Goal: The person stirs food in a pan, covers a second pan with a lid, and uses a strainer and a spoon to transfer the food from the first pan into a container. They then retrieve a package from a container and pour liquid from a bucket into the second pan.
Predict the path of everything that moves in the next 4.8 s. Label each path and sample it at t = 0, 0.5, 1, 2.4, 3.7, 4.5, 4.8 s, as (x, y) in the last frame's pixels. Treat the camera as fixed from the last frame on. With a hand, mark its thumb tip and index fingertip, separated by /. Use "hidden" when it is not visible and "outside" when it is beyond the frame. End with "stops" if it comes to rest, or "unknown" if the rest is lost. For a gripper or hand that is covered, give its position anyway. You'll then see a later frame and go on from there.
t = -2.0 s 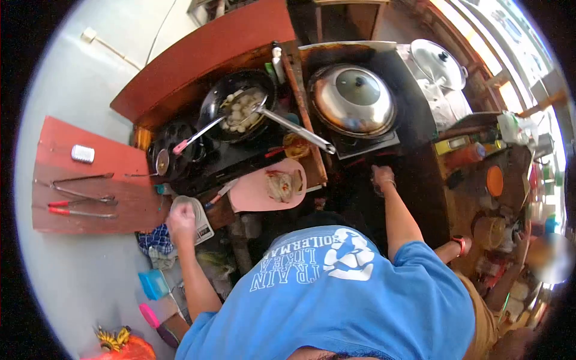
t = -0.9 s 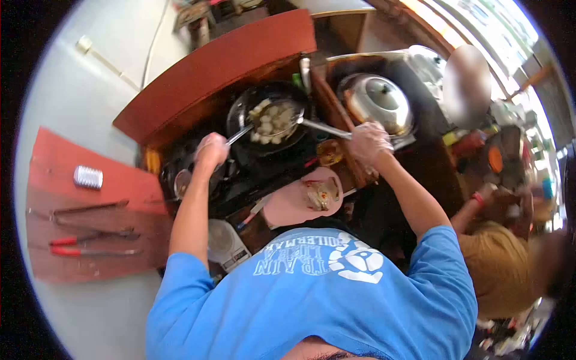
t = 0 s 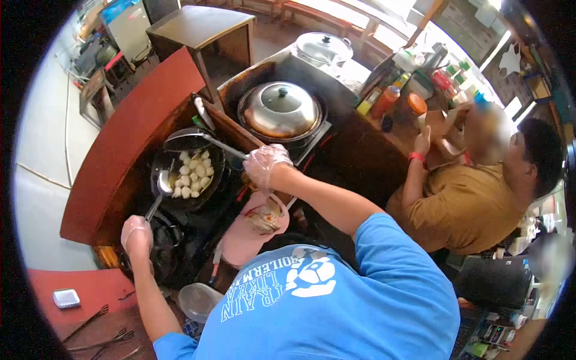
metal spatula with pink handle: (157, 202) (179, 198) (166, 183) (170, 210) (154, 193) (148, 203) (149, 205)
long-handled metal mesh strainer: (209, 139) (215, 149) (219, 146) (216, 162) (201, 135) (206, 135) (210, 140)
left hand: (142, 220)/(140, 222) (168, 222)/(164, 219) (154, 221)/(148, 218) (164, 227)/(161, 225) (146, 213)/(147, 220) (137, 227)/(137, 226) (140, 226)/(140, 226)
right hand: (256, 172)/(258, 169) (265, 172)/(270, 170) (276, 172)/(276, 164) (258, 174)/(268, 173) (240, 158)/(254, 159) (252, 149)/(265, 150) (252, 156)/(259, 153)

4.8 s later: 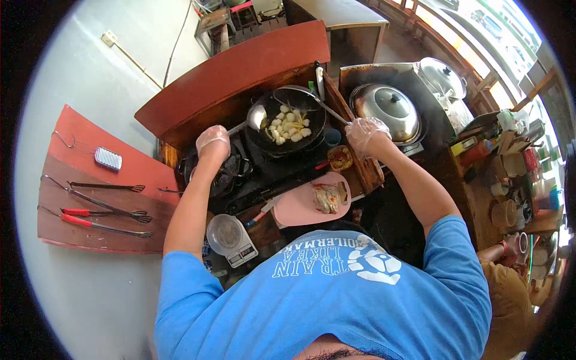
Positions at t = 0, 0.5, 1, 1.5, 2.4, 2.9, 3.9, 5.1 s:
metal spatula with pink handle: (241, 126) (258, 147) (260, 110) (243, 106) (249, 141) (266, 112) (263, 137) (256, 133)
long-handled metal mesh strainer: (320, 103) (322, 120) (319, 122) (322, 112) (313, 133) (313, 132) (319, 132) (300, 135)
left hand: (222, 139)/(221, 140) (238, 151)/(237, 152) (236, 118)/(234, 118) (223, 113)/(221, 111) (229, 144)/(229, 143) (242, 122)/(240, 123) (252, 148)/(252, 147) (245, 148)/(247, 149)
right hand: (353, 132)/(358, 134) (353, 137)/(361, 141) (349, 134)/(357, 140) (353, 136)/(354, 134) (342, 150)/(350, 162) (341, 149)/(345, 159) (351, 156)/(356, 173) (333, 160)/(340, 173)

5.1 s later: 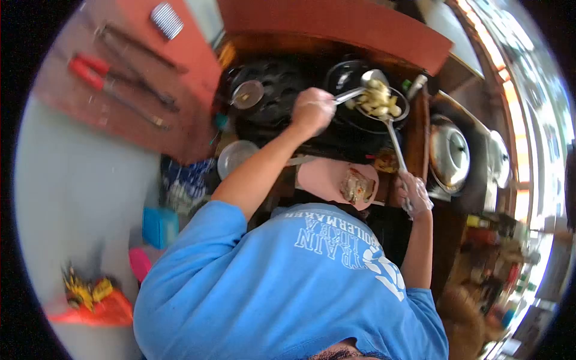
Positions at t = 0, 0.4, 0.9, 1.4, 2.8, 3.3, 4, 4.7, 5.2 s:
metal spatula with pink handle: (352, 94) (352, 90) (334, 96) (342, 108) (362, 91) (339, 80) (350, 113) (357, 86) (353, 79)
long-handled metal mesh strainer: (390, 126) (387, 128) (394, 120) (412, 119) (384, 129) (390, 123) (406, 119) (392, 132) (383, 128)
left hand: (331, 100)/(331, 101) (332, 108)/(329, 109) (317, 104)/(315, 104) (325, 109)/(323, 109) (335, 96)/(332, 95) (317, 88)/(313, 84) (329, 112)/(327, 112) (330, 88)/(326, 86) (332, 87)/(328, 85)
right hand: (403, 169)/(401, 183) (396, 178)/(401, 189) (407, 176)/(412, 186) (423, 178)/(427, 191) (388, 181)/(392, 195) (395, 179)/(395, 192) (414, 182)/(416, 193) (398, 184)/(402, 197) (385, 185)/(379, 183)

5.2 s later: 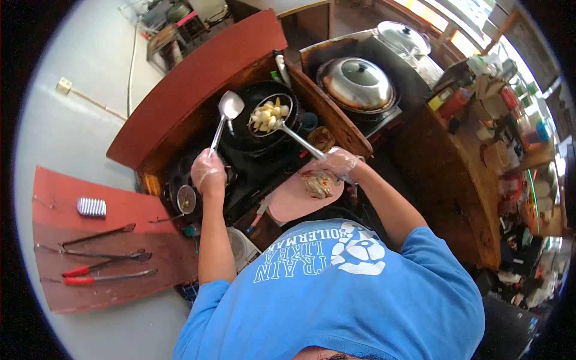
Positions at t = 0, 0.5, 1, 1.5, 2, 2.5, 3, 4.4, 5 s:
metal spatula with pink handle: (220, 128) (227, 124) (256, 104) (343, 95) (365, 107) (368, 103) (382, 110) (374, 119) (374, 119)
domed steel lid with black knob: (357, 83) (357, 83) (357, 83) (367, 72) (370, 66) (367, 62) (365, 62) (366, 78) (359, 81)
left hand: (212, 149)/(211, 150) (217, 158)/(211, 152) (252, 146)/(244, 145) (353, 116)/(349, 119) (368, 125)/(363, 123) (370, 122)/(366, 121) (387, 123)/(382, 116) (394, 142)/(386, 144) (383, 178)/(377, 172)
right hand: (318, 169)/(315, 171) (315, 156)/(326, 167) (361, 66)/(365, 63) (364, 52)/(368, 46) (368, 45)/(372, 41) (375, 39)/(369, 40) (369, 42)/(368, 41) (367, 59)/(368, 55) (368, 69)/(370, 67)

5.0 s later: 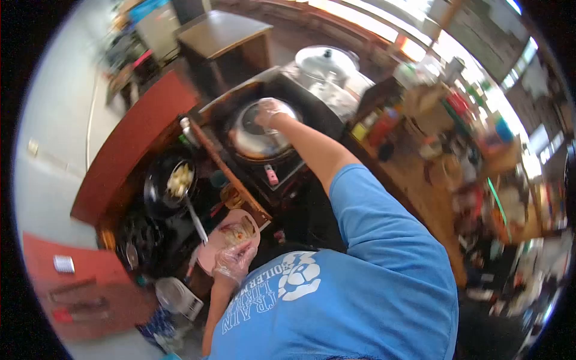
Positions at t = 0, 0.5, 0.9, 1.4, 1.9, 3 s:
long-handled metal mesh strainer: (188, 202) (188, 202) (188, 202) hidden hidden (176, 204)
translucent orange plastic tub: (444, 171) (444, 171) (444, 171) (445, 172) (452, 198) (283, 213)
left hand: (253, 248)/(252, 241) (311, 248)/(311, 244) (400, 243)/(397, 235) (452, 185)/(451, 179) (453, 211)/(453, 210) (185, 209)/(188, 215)
right hand: (260, 119)/(266, 115) (361, 247)/(361, 250) (401, 270)/(399, 271) (448, 290)/(432, 294) (461, 232)/(461, 223) (300, 226)/(281, 216)

